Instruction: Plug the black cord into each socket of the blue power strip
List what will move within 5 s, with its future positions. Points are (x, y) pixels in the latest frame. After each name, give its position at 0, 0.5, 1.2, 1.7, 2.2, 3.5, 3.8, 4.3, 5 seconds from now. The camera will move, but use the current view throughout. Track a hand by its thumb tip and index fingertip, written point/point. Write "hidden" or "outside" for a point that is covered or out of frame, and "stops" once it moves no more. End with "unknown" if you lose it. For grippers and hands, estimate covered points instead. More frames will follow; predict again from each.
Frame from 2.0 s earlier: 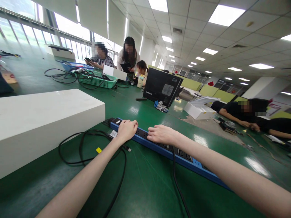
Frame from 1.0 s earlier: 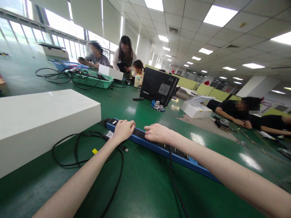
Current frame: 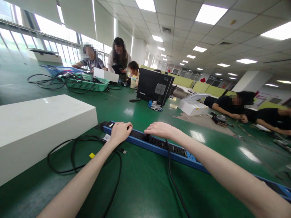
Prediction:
black power cord with plug: (170, 168) (169, 163) (195, 174) (161, 175) (155, 175) (152, 176) (155, 174) (153, 175) (155, 177)
left hand: (132, 126)/(132, 128) (132, 126)/(132, 128) (136, 127)/(136, 126) (164, 150)/(167, 141) stops
right hand: (150, 135)/(148, 135) (160, 123)/(157, 122) (191, 139)/(191, 140) (177, 142)/(178, 143) (174, 143)/(175, 144) (172, 145)/(171, 143) (179, 141)/(175, 145) (174, 144)/(172, 146) (173, 145)/(172, 142)

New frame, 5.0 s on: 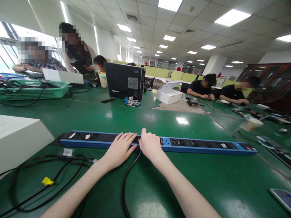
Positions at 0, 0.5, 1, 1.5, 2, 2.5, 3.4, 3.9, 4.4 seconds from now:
black power cord with plug: (126, 176) (129, 172) (189, 168) (175, 172) (161, 173) (161, 176) (161, 178) (160, 175) (210, 169)
right hand: (143, 138)/(143, 135) (145, 135)/(146, 134) (185, 127)/(183, 128) (169, 136)/(172, 137) (167, 137)/(168, 137) (167, 140)/(167, 138) (167, 139)/(168, 139) (168, 139)/(169, 139) (211, 122)/(208, 121)

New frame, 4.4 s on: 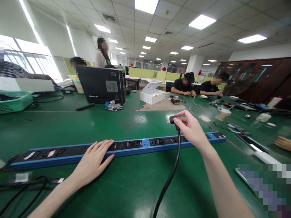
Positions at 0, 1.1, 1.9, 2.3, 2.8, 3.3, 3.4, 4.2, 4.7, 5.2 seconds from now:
black power cord with plug: (176, 165) (174, 173) (171, 177) (174, 178) (176, 179) (175, 176) (174, 174) (198, 174) (188, 161) (157, 157)
left hand: (112, 156)/(115, 141) (153, 139)/(151, 141) (152, 140)/(150, 142) (151, 139)/(150, 142) (151, 139)/(150, 142) (152, 139)/(150, 142) (152, 139)/(150, 142) (153, 140)/(151, 142) (197, 159)/(196, 157) (168, 131)/(168, 129)
right hand: (175, 119)/(175, 118) (171, 136)/(172, 136) (167, 139)/(168, 138) (167, 139)/(168, 138) (168, 139)/(168, 137) (169, 138)/(169, 137) (169, 138)/(169, 137) (190, 133)/(189, 132) (187, 125)/(182, 123) (186, 142)/(183, 140)

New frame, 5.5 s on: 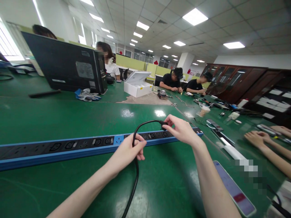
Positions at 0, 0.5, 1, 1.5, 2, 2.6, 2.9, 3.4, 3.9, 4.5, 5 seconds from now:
black power cord with plug: (136, 159) (137, 155) (140, 154) (142, 155) (141, 155) (142, 155) (142, 154) (142, 155) (141, 154) (142, 154) (154, 157)
left hand: (147, 140)/(145, 143) (146, 136)/(147, 138) (133, 137)/(134, 138) (130, 138)/(130, 134) stops
right hand: (165, 126)/(167, 124) (166, 124)/(169, 125) (159, 126)/(162, 126) (158, 127)/(160, 126) (157, 127)/(160, 127) (157, 128)/(161, 128) (157, 128)/(160, 129) (157, 127)/(161, 129) (158, 126)/(161, 129) (162, 122)/(164, 125) (180, 127)/(181, 130)

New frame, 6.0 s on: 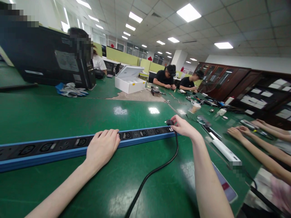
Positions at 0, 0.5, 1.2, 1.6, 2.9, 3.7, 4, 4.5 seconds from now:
black power cord with plug: (157, 169) (159, 171) (160, 171) (161, 173) (161, 172) (166, 172) (175, 166) (183, 169)
right hand: (172, 127)/(171, 122) (169, 130)/(169, 127) (166, 130)/(167, 129) (164, 129)/(166, 128) (164, 129)/(166, 128) (164, 128)/(168, 131) (182, 118)/(183, 123) (192, 122)/(194, 123)

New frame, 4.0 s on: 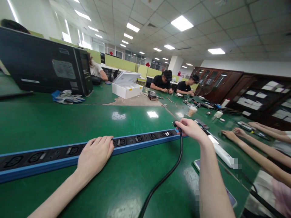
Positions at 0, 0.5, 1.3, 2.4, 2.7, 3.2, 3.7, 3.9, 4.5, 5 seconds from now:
black power cord with plug: (170, 172) (180, 175) (181, 175) (180, 173) (180, 174) (180, 174) (180, 173) (180, 173) (181, 167) (184, 171)
right hand: (176, 122)/(178, 127) (187, 126)/(189, 127) (178, 130)/(182, 131) (175, 130)/(179, 131) (175, 131)/(179, 131) (175, 130)/(179, 132) (176, 130)/(179, 131) (176, 129)/(179, 130) (193, 124)/(194, 125) (185, 129)/(186, 129)

